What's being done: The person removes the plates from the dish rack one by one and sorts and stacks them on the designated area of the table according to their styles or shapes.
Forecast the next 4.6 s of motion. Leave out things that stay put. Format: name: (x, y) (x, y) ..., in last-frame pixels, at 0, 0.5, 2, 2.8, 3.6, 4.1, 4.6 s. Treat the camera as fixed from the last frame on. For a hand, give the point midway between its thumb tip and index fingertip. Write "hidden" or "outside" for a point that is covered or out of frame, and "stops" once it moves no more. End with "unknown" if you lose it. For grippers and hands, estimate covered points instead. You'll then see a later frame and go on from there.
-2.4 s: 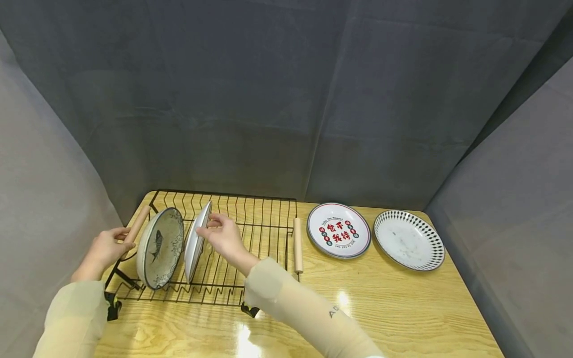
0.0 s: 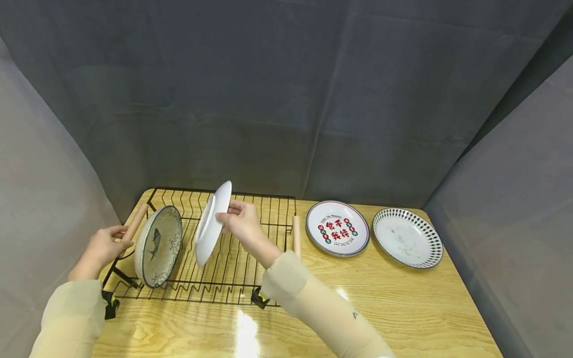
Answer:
white plate with red Chinese characters: (212, 223) (238, 201) (344, 181) (341, 205) (343, 223) (339, 226) (338, 228)
right hand: (228, 209) (256, 189) (354, 184) (356, 219) (353, 237) (349, 247) (345, 250)

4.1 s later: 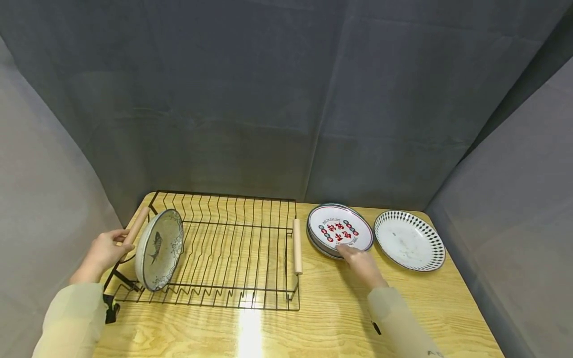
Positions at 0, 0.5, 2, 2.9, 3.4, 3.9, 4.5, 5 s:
right hand: (350, 250) (346, 253) (333, 228) (221, 217) (169, 240) (151, 256) (151, 255) (156, 253)

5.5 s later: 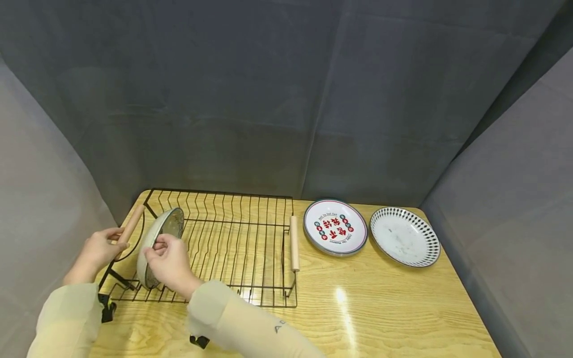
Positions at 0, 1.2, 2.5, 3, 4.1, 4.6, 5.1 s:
beige plate with blue fish design: (160, 247) (196, 204) (346, 196) (368, 227) (383, 272) (386, 278) (392, 283)
right hand: (160, 246) (209, 205) (365, 200) (394, 228) (409, 275) (408, 284) (406, 297)

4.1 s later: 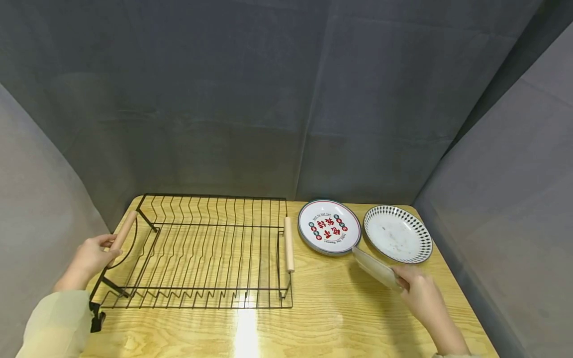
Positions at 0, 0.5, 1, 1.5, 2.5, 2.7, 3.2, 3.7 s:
beige plate with blue fish design: (377, 270) (380, 276) (386, 280) (385, 285) (379, 292) stops
left hand: (133, 242) (133, 242) (133, 241) (132, 242) (133, 242) (133, 241) (133, 241) (146, 229)
right hand: (402, 272) (401, 281) (400, 293) (392, 309) (374, 320) (373, 320) (372, 320) (367, 249)

